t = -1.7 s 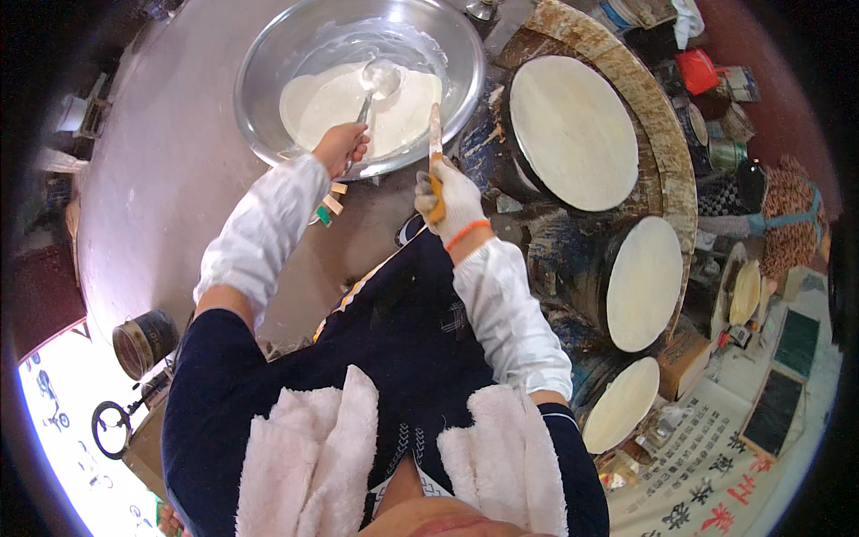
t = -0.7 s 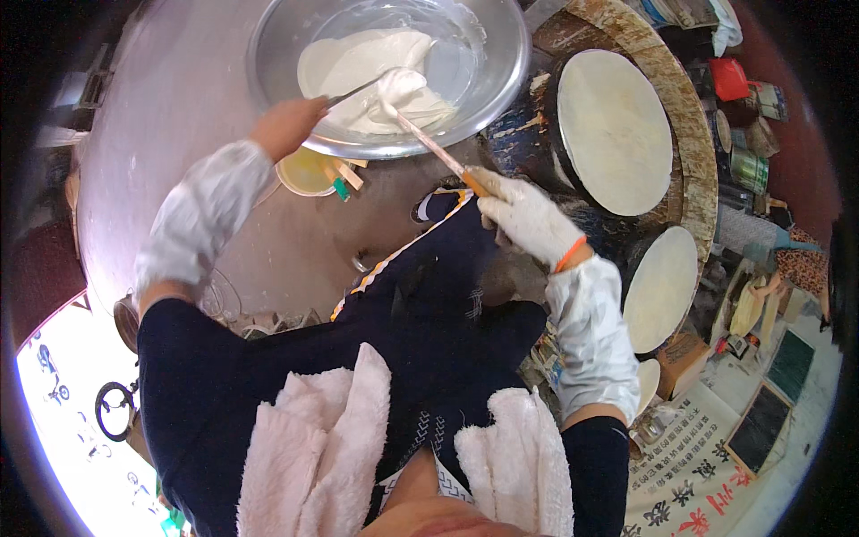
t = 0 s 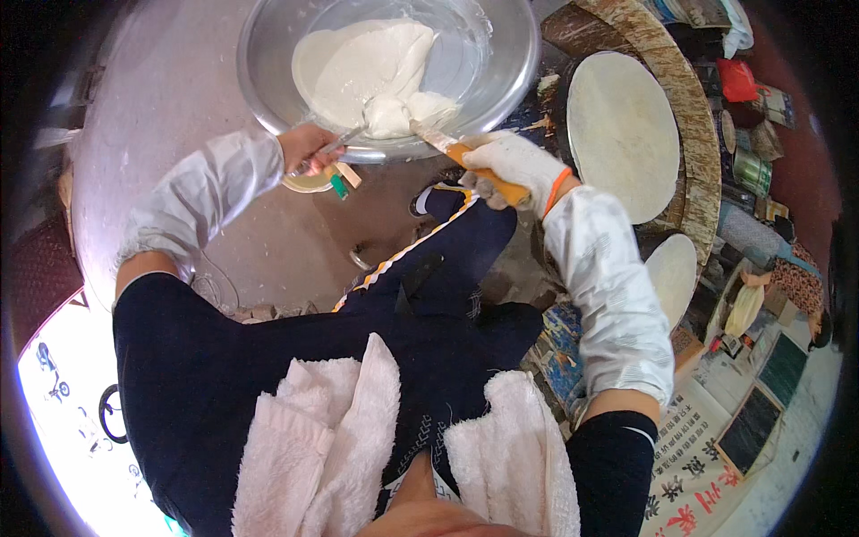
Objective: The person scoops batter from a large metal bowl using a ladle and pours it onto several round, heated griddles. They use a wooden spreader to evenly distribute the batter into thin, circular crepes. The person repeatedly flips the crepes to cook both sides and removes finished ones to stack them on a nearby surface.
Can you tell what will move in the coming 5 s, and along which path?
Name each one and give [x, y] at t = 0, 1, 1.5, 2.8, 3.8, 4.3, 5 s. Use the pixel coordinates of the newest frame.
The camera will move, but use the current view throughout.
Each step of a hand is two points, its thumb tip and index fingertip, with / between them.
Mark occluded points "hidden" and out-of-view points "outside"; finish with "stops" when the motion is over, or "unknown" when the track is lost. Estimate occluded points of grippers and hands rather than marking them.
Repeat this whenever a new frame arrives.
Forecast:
metal ladle: [352, 134] outside [555, 190] [530, 511] [566, 476] [571, 462] [541, 476]
long wooden spreader: [464, 156] [472, 106] [592, 261] [491, 514] [517, 484] [493, 488] [510, 485]
left hand: [338, 142]/[340, 152] [260, 67]/[328, 53] [481, 213]/[510, 201] [524, 506]/[520, 503] [551, 470]/[551, 461] [554, 447]/[552, 436] [539, 469]/[540, 460]
right hand: [464, 161]/[454, 154] [484, 173]/[475, 131] [552, 321]/[565, 297] [482, 507]/[481, 507] [514, 476]/[513, 477] [485, 475]/[483, 479] [505, 477]/[504, 478]

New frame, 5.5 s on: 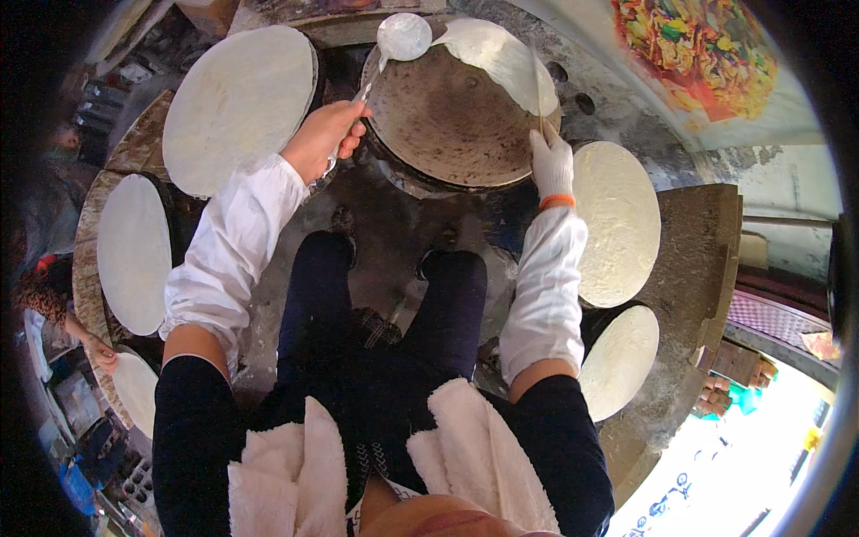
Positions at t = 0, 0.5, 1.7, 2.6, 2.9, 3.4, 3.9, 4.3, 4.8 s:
metal ladle: [372, 83] [351, 109] [218, 163] [200, 171] [193, 197] [192, 223] [190, 239] [248, 250] [318, 255]
long wooden spreader: [541, 110] [512, 110] [489, 69] [479, 144] [390, 140] [365, 103] [438, 180] [449, 197] [500, 204]
left hand: [359, 103]/[369, 115] [346, 131]/[355, 139] [217, 210]/[238, 209] [193, 194]/[215, 183] [188, 232]/[209, 216] [188, 279]/[207, 263] [189, 287]/[209, 271] [243, 298]/[267, 284] [305, 295]/[329, 284]
right hand: [530, 130]/[536, 119] [506, 121]/[516, 104] [505, 107]/[507, 88] [486, 204]/[493, 180] [372, 184]/[378, 171] [351, 127]/[353, 122] [411, 204]/[402, 200] [441, 232]/[446, 219] [498, 248]/[507, 225]

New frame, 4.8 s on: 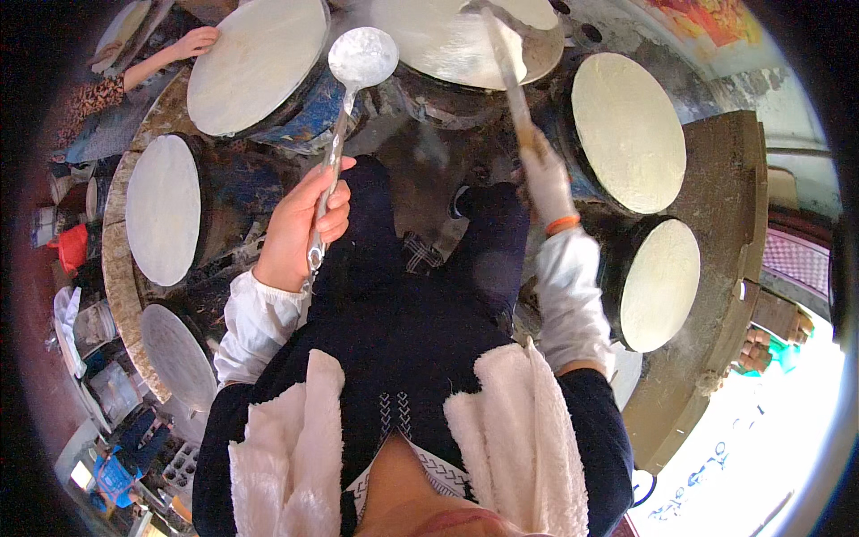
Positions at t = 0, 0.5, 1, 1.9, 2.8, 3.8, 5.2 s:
metal ladle: [340, 132] [365, 116] [387, 104] [391, 97] [382, 85] outside [222, 58]
long wooden spreader: [517, 105] [540, 98] [542, 77] [499, 50] [495, 59] [541, 37] [307, 53]
left hand: [328, 169]/[352, 162] [348, 155]/[373, 150] [367, 143]/[391, 142] [368, 138]/[390, 140] [367, 116]/[386, 111] outside/[420, 1] [232, 66]/[239, 73]
right hand: [521, 146]/[528, 127] [545, 139]/[547, 121] [545, 121]/[552, 104] [502, 66]/[511, 57] [498, 92]/[508, 75] [521, 72]/[529, 55] [336, 102]/[339, 72]

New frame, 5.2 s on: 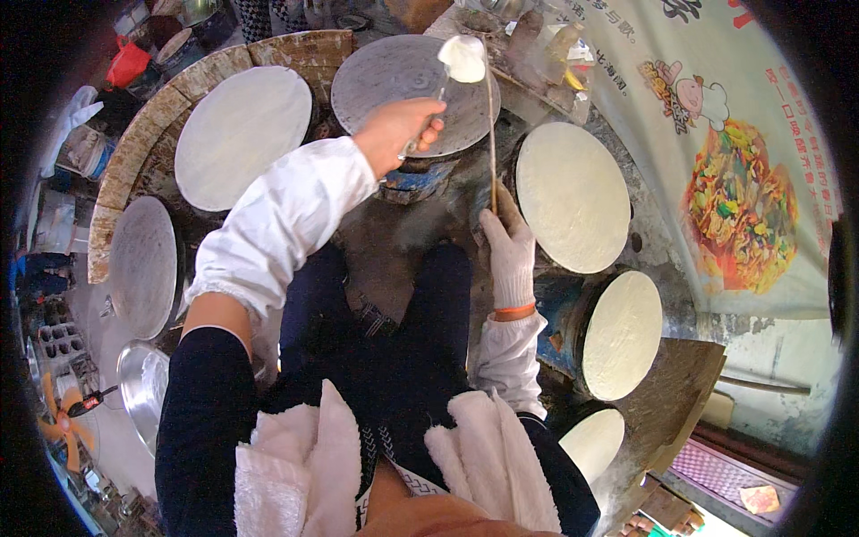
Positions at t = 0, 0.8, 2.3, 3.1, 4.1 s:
metal ladle: [440, 91] [380, 20] [324, 228] [319, 231] [297, 243]
long wooden spreader: [493, 156] [461, 122] [432, 81] [448, 81] [400, 99]
left hand: [441, 106]/[439, 117] [375, 55]/[373, 40] [309, 278]/[310, 275] [307, 278]/[309, 276] [294, 290]/[293, 288]
right hand: [485, 213]/[496, 187] [440, 143]/[452, 134] [424, 104]/[435, 98] [452, 109]/[463, 104] [437, 122]/[432, 107]

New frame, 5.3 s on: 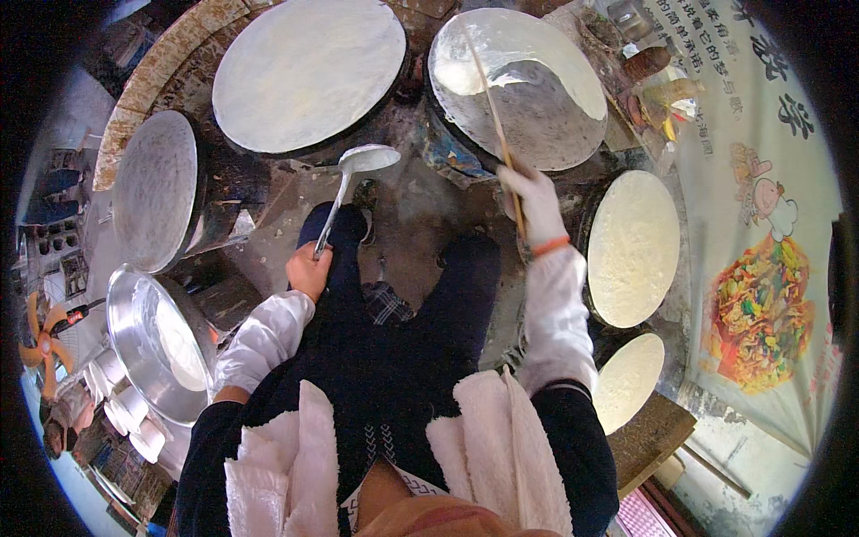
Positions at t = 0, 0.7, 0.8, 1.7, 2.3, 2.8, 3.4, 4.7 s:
metal ladle: [341, 191] [325, 188] [324, 189] [345, 184] [374, 183] [374, 182] [367, 182] [361, 160]
long wooden spreader: [498, 129] [423, 77] [425, 87] [524, 185] [527, 186] [514, 202] [581, 160] [539, 139]
left hand: [326, 250]/[325, 248] [315, 249]/[316, 247] [315, 249]/[317, 247] [328, 243]/[327, 241] [352, 240]/[346, 240] [353, 238]/[344, 241] [349, 239]/[342, 241] [344, 236]/[349, 260]
right hand: [502, 167]/[499, 153] [412, 105]/[405, 105] [416, 103]/[407, 105] [516, 211]/[502, 208] [520, 230]/[517, 217] [527, 254]/[524, 234] [562, 196]/[574, 185] [519, 158]/[538, 152]

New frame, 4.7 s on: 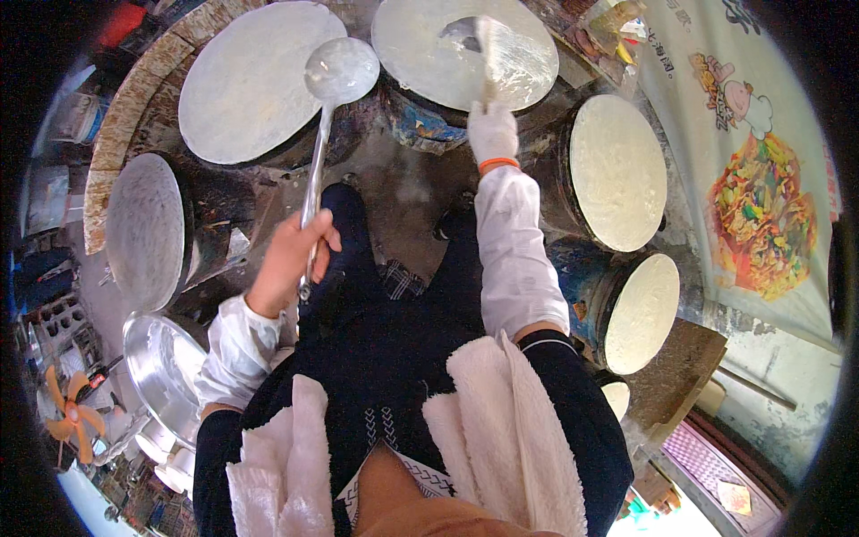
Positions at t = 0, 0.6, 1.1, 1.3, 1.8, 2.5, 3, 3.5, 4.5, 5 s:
metal ladle: [322, 140] [345, 107] [395, 28] [403, 60] [407, 59] [266, 349] [246, 439] [214, 402] [206, 421] [208, 396]
long wooden spreader: [489, 83] [475, 83] [485, 109] [472, 100] [497, 61] [374, 177] [240, 388] [201, 370] [186, 367] [211, 385]
left hand: [324, 212]/[335, 235] [339, 139]/[354, 133] [401, 41]/[401, 60] [413, 76]/[414, 95] [398, 53]/[421, 58] [273, 371]/[287, 357] [259, 435]/[264, 432] [221, 396]/[226, 392] [220, 429]/[224, 418] [215, 400]/[217, 391]
right hand: [475, 105]/[491, 95] [472, 111]/[480, 96] [493, 139]/[496, 121] [463, 141]/[465, 125] [485, 83]/[494, 72] [406, 233]/[393, 210] [260, 389]/[246, 372] [202, 376]/[203, 367] [196, 366]/[189, 355] [218, 386]/[213, 376]

